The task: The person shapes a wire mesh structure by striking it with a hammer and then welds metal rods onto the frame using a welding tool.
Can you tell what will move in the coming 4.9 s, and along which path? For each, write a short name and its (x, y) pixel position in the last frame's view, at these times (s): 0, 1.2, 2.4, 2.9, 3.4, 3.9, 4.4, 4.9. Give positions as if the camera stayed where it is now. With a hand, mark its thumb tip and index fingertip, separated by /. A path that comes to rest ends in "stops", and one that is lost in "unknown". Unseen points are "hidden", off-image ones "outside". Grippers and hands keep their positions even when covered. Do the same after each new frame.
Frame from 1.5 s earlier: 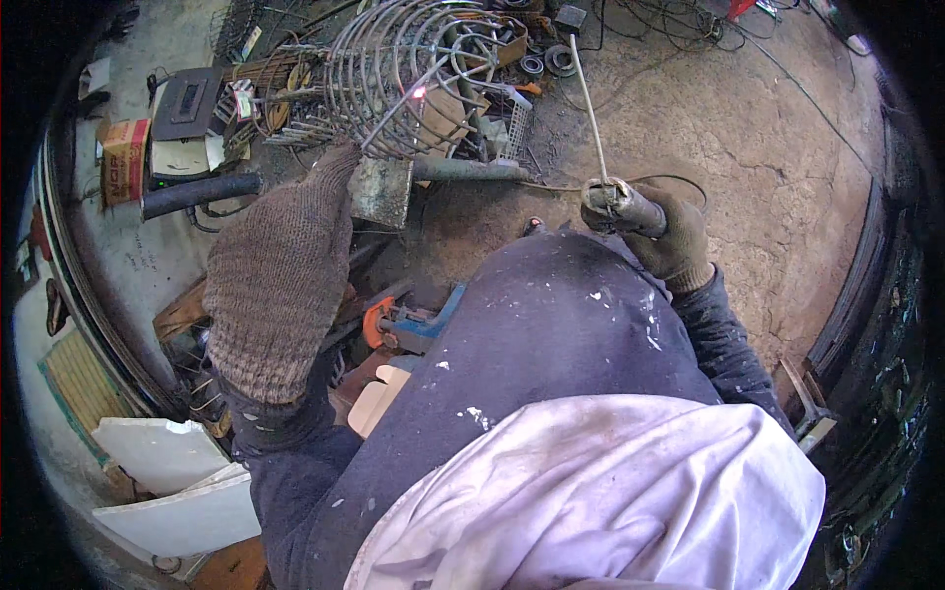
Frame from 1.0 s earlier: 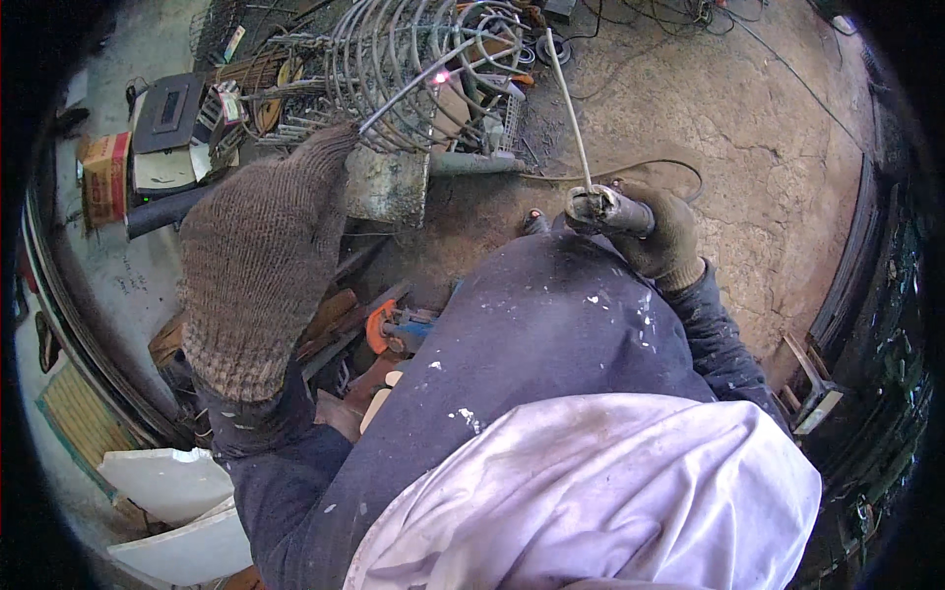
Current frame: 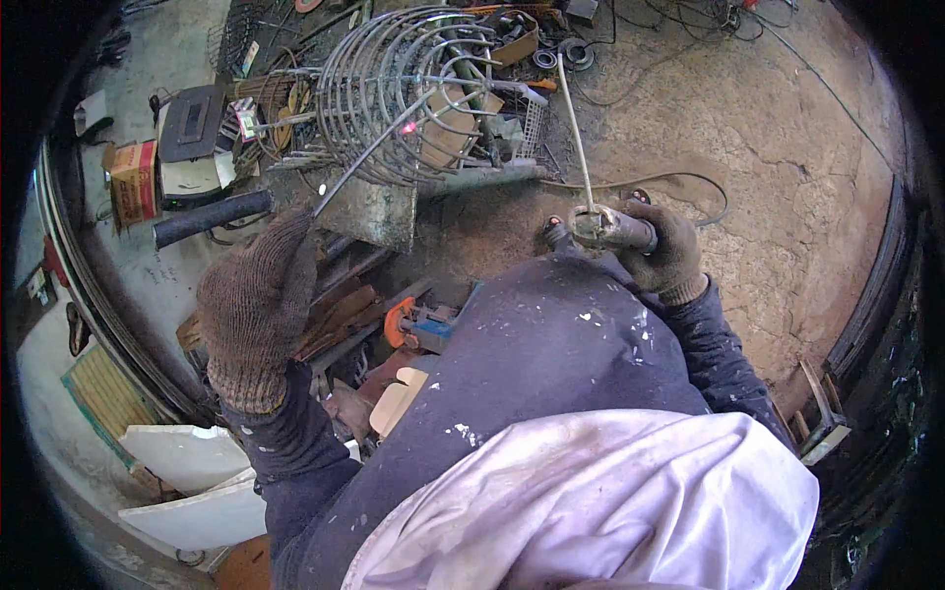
welding electrode holder with electrode: (611, 229) (554, 266) (552, 257) (549, 258) stops
thin metal rod: (372, 150) (377, 140) (390, 151) stops
left hand: (307, 247)/(304, 209) (322, 213)/(319, 178) (349, 244)/(347, 200) (357, 244)/(358, 198) (359, 248)/(360, 203) (360, 246)/(360, 202) (358, 247)/(359, 199) (358, 236)/(357, 190)
right hand: (619, 244)/(629, 212) (558, 281)/(574, 250) (560, 277)/(575, 240) stops

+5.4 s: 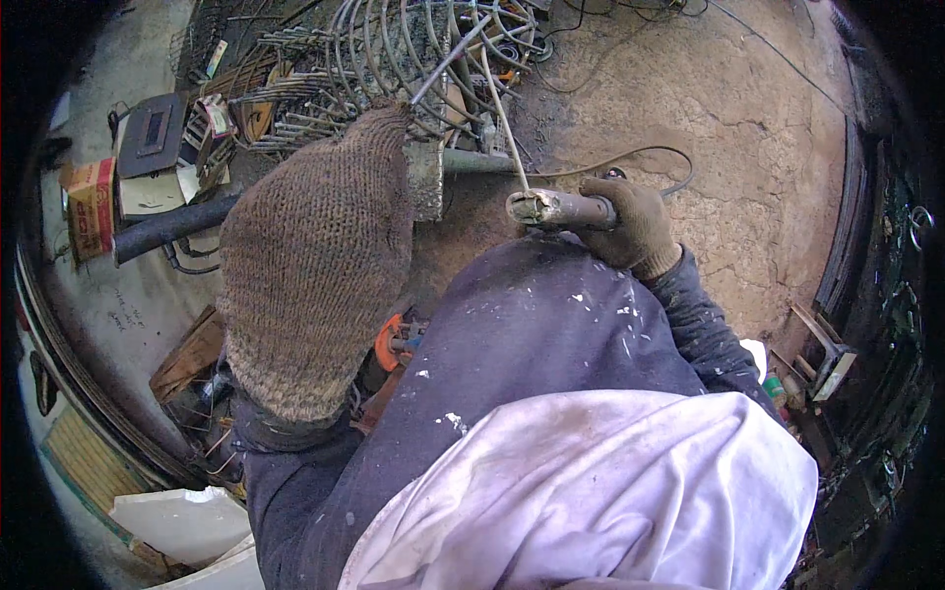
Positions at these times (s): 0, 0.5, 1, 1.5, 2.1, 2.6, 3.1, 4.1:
left hand: (391, 172)/(392, 119) (387, 160)/(386, 110) (400, 167)/(403, 115) (402, 152)/(413, 98) (404, 145)/(394, 101) (398, 151)/(397, 105) (404, 153)/(403, 95) (394, 137)/(390, 89)

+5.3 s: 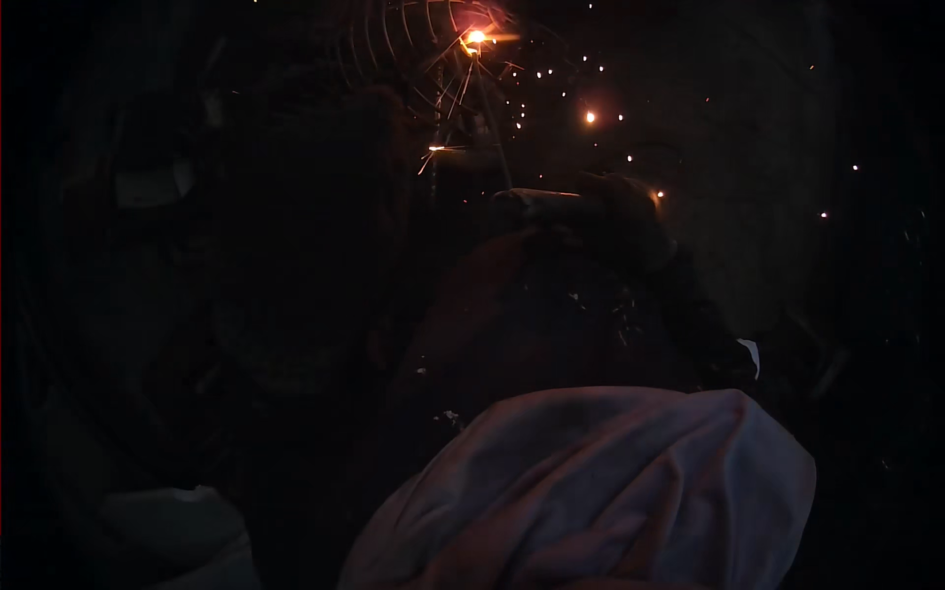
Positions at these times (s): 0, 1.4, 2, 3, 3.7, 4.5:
welding electrode holder with electrode: (546, 204) hidden (554, 197) (550, 192) (562, 197) (574, 202)
left hand: (394, 126)/(400, 75) (396, 137)/(391, 90) (391, 148)/(395, 99) (389, 149)/(382, 105) (382, 150)/(389, 105) (384, 136)/(374, 116)
right hand: (564, 222)/(579, 184) (576, 216)/(582, 171) (572, 220)/(586, 173) (576, 214)/(582, 173) (570, 219)/(582, 175) (587, 228)/(601, 185)

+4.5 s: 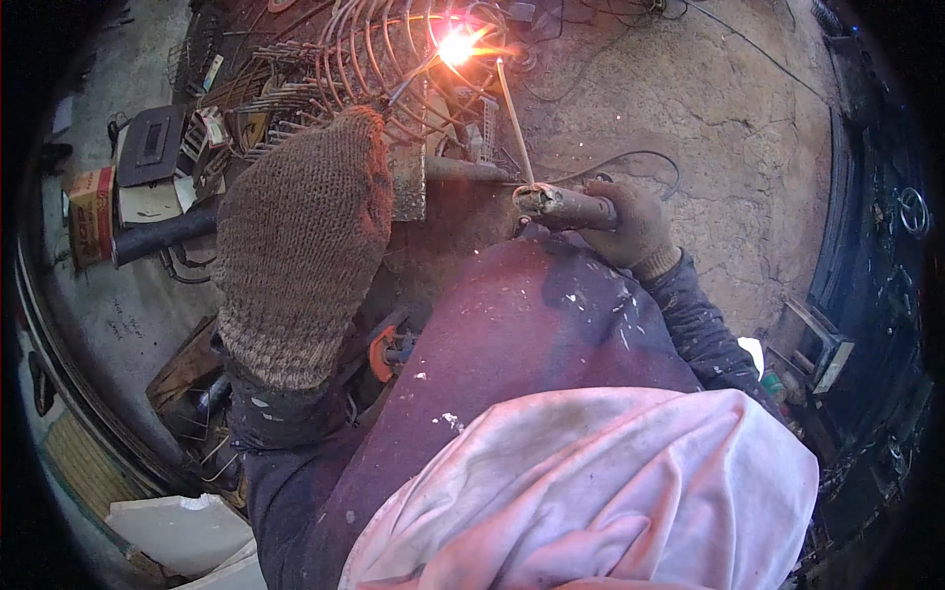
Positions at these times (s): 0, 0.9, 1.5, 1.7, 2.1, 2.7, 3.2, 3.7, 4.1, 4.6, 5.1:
welding electrode holder with electrode: (564, 206) (587, 184) (622, 168) (630, 160) (635, 152) (628, 158) (609, 162) (597, 167) (586, 173) (576, 181) (561, 180)
thin metal rod: (421, 71) (429, 65) (415, 52) (432, 49) (459, 32) (441, 38) (430, 38) stops
left hand: (373, 149)/(363, 131) (378, 157)/(372, 122) (324, 167)/(314, 124) (332, 157)/(325, 109) (380, 108)/(371, 74) (356, 90)/(354, 63) (348, 95)/(349, 59) (348, 88)/(348, 63) (334, 103)/(344, 65) (341, 91)/(350, 61) (331, 93)/(346, 60)
right hand: (578, 231)/(589, 188) (596, 213)/(607, 172) (633, 191)/(638, 156) (642, 183)/(645, 149) (647, 176)/(649, 139) (643, 184)/(641, 144) (627, 183)/(627, 140) (617, 185)/(617, 144) (610, 190)/(608, 150) (598, 197)/(597, 155) (586, 198)/(584, 156)

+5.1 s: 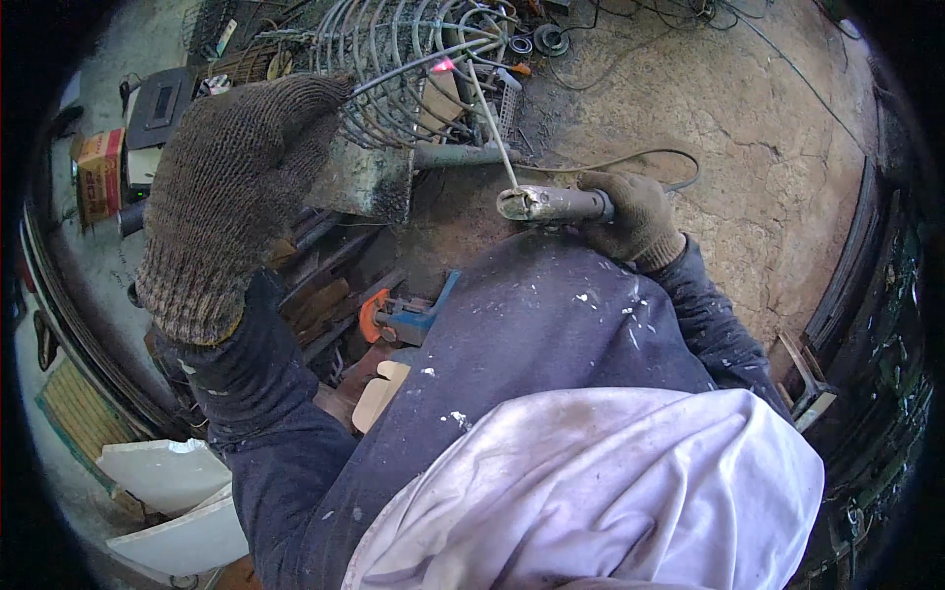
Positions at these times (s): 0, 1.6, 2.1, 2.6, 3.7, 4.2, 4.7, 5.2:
welding electrode holder with electrode: (554, 204) (530, 209) (409, 149) (459, 157) hidden (567, 147) (640, 72) outside
thin metal rod: (416, 63) hidden (234, 51) (296, 49) hidden (317, 53) (326, 53) (182, 108)
left hand: (310, 124)/(328, 85) (259, 131)/(268, 92) (186, 111)/(202, 76) (226, 109)/(233, 78) (211, 136)/(204, 99) (246, 107)/(259, 75) (252, 106)/(259, 77) (139, 239)/(133, 191)
right hand: (576, 224)/(582, 183) (557, 211)/(561, 168) (481, 179)/(483, 127) (518, 179)/(514, 139) (528, 184)/(530, 143) (586, 177)/(600, 142) (635, 128)/(653, 105) (694, 36)/(709, 25)

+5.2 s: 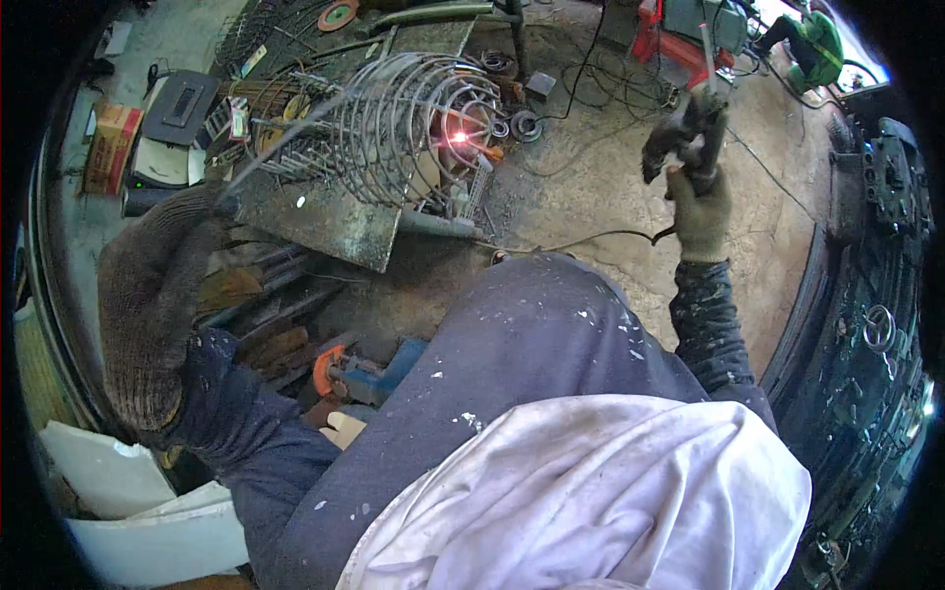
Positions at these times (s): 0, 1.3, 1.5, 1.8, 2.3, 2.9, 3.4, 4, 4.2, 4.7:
welding electrode holder with electrode: (700, 133) outside outside outside outside outside hidden hidden hidden hidden
thin metal rod: (288, 136) (336, 260) (336, 266) (299, 241) hidden hidden hidden hidden hidden hidden
steel hammer: hidden hidden hidden hidden hidden hidden (540, 35) (515, 181) (539, 180) (562, 165)
left hand: (210, 242)/(212, 191) (389, 322)/(374, 321) (391, 324)/(374, 324) (355, 287)/(337, 287) (355, 228)/(337, 230) (348, 216)/(316, 215) (335, 134)/(305, 140) (344, 151)/(327, 144) (343, 145)/(330, 142) (340, 145)/(327, 136)
right hand: (672, 166)/(685, 155) outside outside outside (569, 27)/(571, 8) (436, 30)/(445, 19) (536, 78)/(531, 62) (518, 225)/(531, 192) (529, 225)/(545, 189) (534, 209)/(554, 180)

